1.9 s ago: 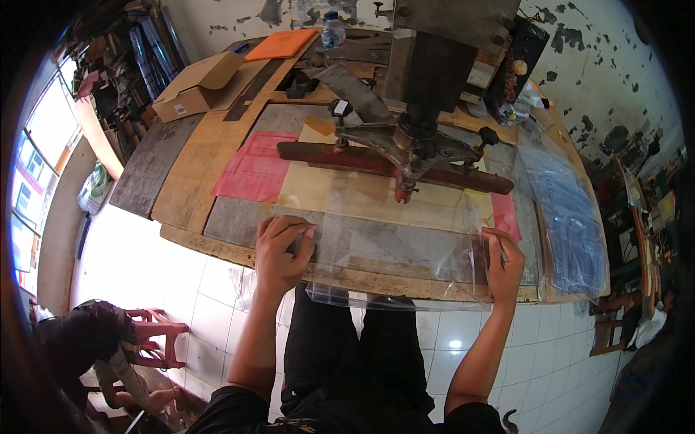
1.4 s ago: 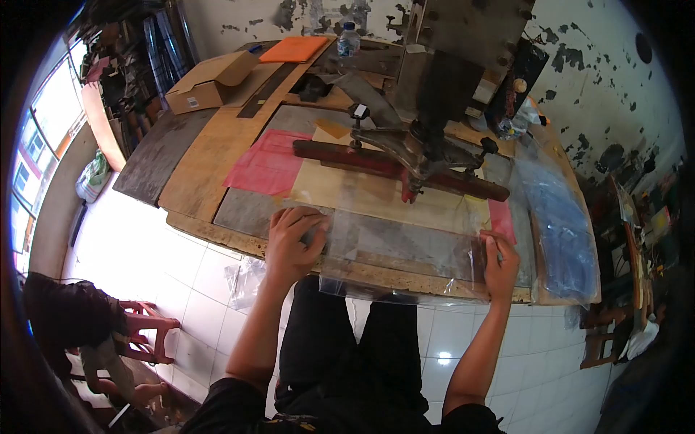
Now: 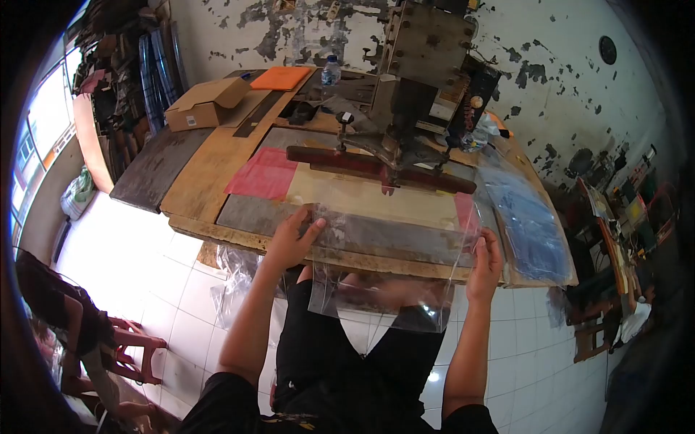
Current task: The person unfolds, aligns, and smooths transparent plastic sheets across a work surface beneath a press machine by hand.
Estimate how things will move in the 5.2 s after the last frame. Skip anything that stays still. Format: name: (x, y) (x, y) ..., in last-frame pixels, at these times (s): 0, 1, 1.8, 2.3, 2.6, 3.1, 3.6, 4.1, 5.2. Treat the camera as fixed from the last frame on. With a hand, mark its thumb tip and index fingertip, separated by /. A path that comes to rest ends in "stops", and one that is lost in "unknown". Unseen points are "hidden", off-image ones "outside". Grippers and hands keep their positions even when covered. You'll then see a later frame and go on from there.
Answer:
transparent plastic bag: (389, 260) (363, 247) (400, 286) (407, 253) (409, 272) (386, 224) (407, 261) (441, 263) (440, 268)
left hand: (323, 224)/(316, 208) (304, 246)/(305, 233) (308, 208)/(320, 225) (327, 236)/(317, 189) (423, 273)/(421, 204) (297, 202)/(290, 183) (335, 227)/(335, 204) (385, 247)/(382, 211) (404, 260)/(395, 215)
right hand: (481, 240)/(478, 228) (434, 270)/(443, 234) (496, 235)/(483, 238) (466, 263)/(476, 223) (436, 265)/(445, 220) (412, 326)/(409, 318) (452, 276)/(440, 244) (462, 275)/(437, 229) (482, 251)/(445, 220)

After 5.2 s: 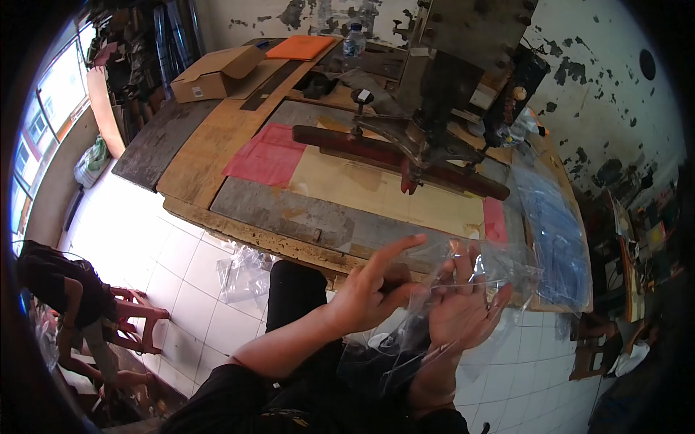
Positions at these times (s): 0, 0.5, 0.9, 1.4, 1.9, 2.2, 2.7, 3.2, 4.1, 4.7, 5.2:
transparent plastic bag: (456, 304) (459, 313) (458, 315) (462, 321) (461, 322) (457, 322) (431, 308) (409, 304) (364, 300) (403, 322) (397, 303)
left hand: (415, 289)/(412, 234) (414, 278)/(416, 260) (408, 273)/(414, 261) (405, 279)/(410, 268) (403, 283)/(408, 261) (399, 284)/(400, 262) (371, 252)/(376, 250) (339, 242)/(346, 242) (283, 263)/(284, 249) (359, 316)/(363, 284) (395, 333)/(412, 258)
right hand: (509, 285)/(473, 243) (500, 305)/(456, 265) (493, 321)/(436, 273) (489, 324)/(431, 279) (483, 324)/(423, 272) (469, 318)/(426, 269) (482, 317)/(487, 265) (460, 326)/(450, 289) (427, 330)/(454, 271) (435, 353)/(466, 299) (405, 342)/(422, 301)

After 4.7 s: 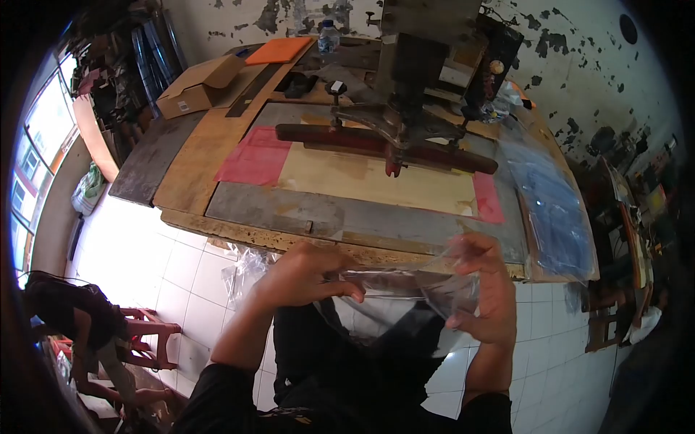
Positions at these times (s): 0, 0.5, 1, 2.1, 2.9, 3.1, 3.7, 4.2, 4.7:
transparent plastic bag: (396, 301) (386, 281) (381, 282) (366, 288) (356, 266) (351, 273) (358, 256) (355, 257) (382, 259)
left hand: (354, 299)/(355, 267) (388, 311)/(396, 234) (390, 298)/(395, 242) (361, 243)/(372, 233) (287, 197)/(304, 196) (292, 200)/(309, 197) (289, 180)/(302, 176) (283, 182)/(295, 178) (315, 210)/(317, 207)
right hand: (433, 330)/(456, 270) (399, 320)/(411, 276) (406, 296)/(398, 285) (410, 281)/(414, 243) (447, 262)/(446, 252) (450, 258)/(446, 244) (459, 257)/(460, 237) (445, 260)/(449, 234) (463, 258)/(466, 240)

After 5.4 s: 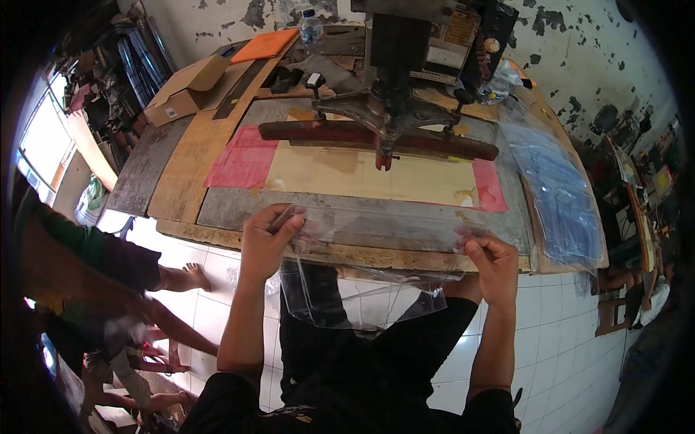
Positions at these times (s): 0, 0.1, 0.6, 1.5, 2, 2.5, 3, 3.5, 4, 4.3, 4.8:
transparent plastic bag: (375, 264) (374, 263) (377, 262) (389, 264) (387, 285) (385, 294) (396, 266) (386, 280) (283, 266) (199, 290) (243, 281)
left hand: (301, 217)/(300, 209) (301, 217)/(301, 209) (303, 216)/(301, 210) (322, 224)/(337, 218) (379, 248)/(377, 232) (380, 264)/(386, 236) (347, 238)/(343, 220) (369, 275)/(358, 234) (225, 288)/(223, 284) (172, 320)/(176, 317) (218, 291)/(220, 288)
right hand: (466, 242)/(460, 243) (465, 241)/(460, 243) (467, 233)/(477, 220) (481, 239)/(488, 232) (420, 264)/(440, 222) (399, 268)/(407, 254) (480, 240)/(493, 227) (436, 235)/(441, 232) (479, 236)/(475, 232) (461, 242)/(459, 238) (457, 245)/(458, 240)

